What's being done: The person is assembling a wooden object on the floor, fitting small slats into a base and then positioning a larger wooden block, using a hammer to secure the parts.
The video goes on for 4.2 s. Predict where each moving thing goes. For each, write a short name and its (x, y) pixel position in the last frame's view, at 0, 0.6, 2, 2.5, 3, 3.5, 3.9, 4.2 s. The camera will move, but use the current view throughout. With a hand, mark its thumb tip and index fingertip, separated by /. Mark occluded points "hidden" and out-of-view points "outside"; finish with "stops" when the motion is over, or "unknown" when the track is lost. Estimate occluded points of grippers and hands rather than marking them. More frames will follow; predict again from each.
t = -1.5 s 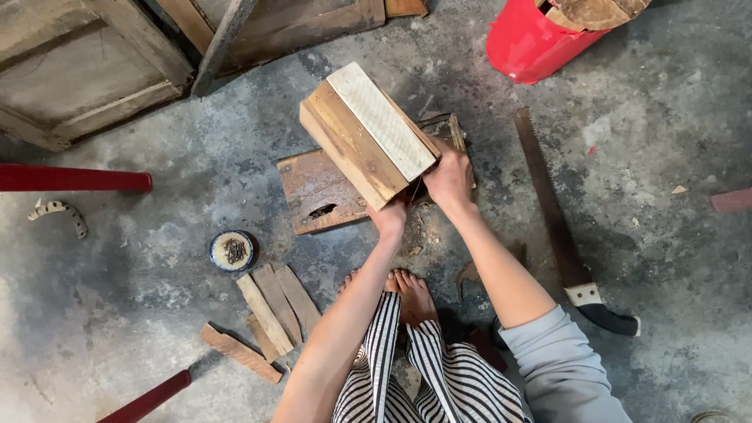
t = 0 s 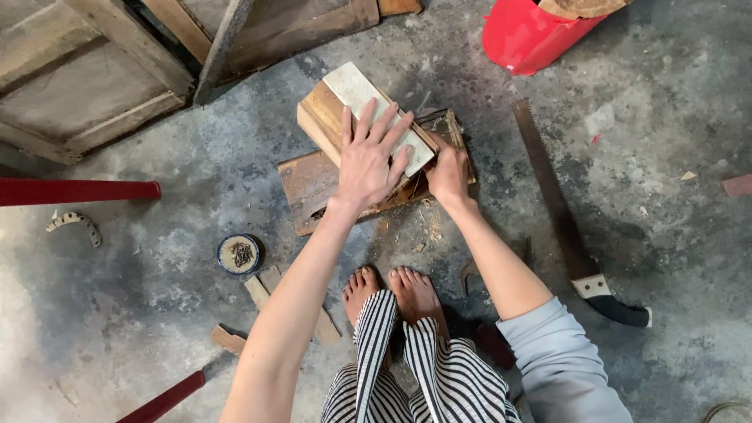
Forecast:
claw hammer with wooden handle: (472, 273) (472, 273) (454, 276) (452, 272) stops
right hand: (423, 162)/(421, 132) (475, 222)/(486, 200) (431, 235)/(433, 256) (427, 230)/(427, 246) stops

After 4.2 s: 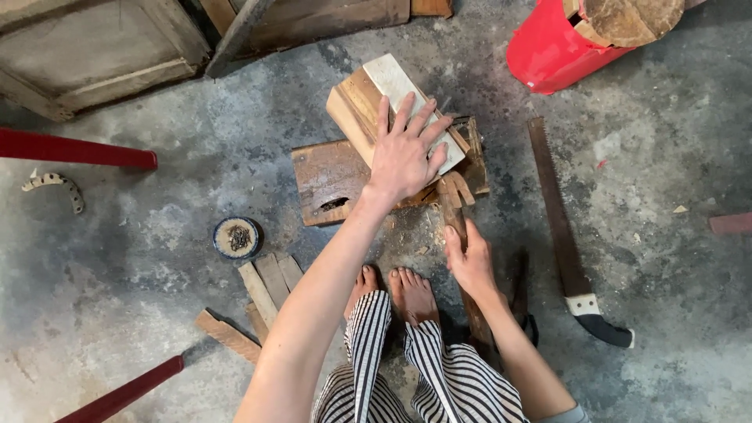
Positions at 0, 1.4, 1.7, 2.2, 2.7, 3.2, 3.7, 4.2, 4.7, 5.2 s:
claw hammer with wooden handle: (465, 268) (529, 246) (532, 231) (533, 208) (532, 201) (525, 203) (521, 241) (564, 341) (562, 333) (562, 333)
right hand: (450, 228)/(448, 240) (477, 231)/(478, 209) (474, 219)/(470, 199) (476, 204)/(472, 183) (473, 199)/(470, 178) (470, 200)/(468, 180) (470, 239)/(465, 220) (508, 317)/(509, 292) (454, 217)/(452, 204) (432, 191)/(432, 181)

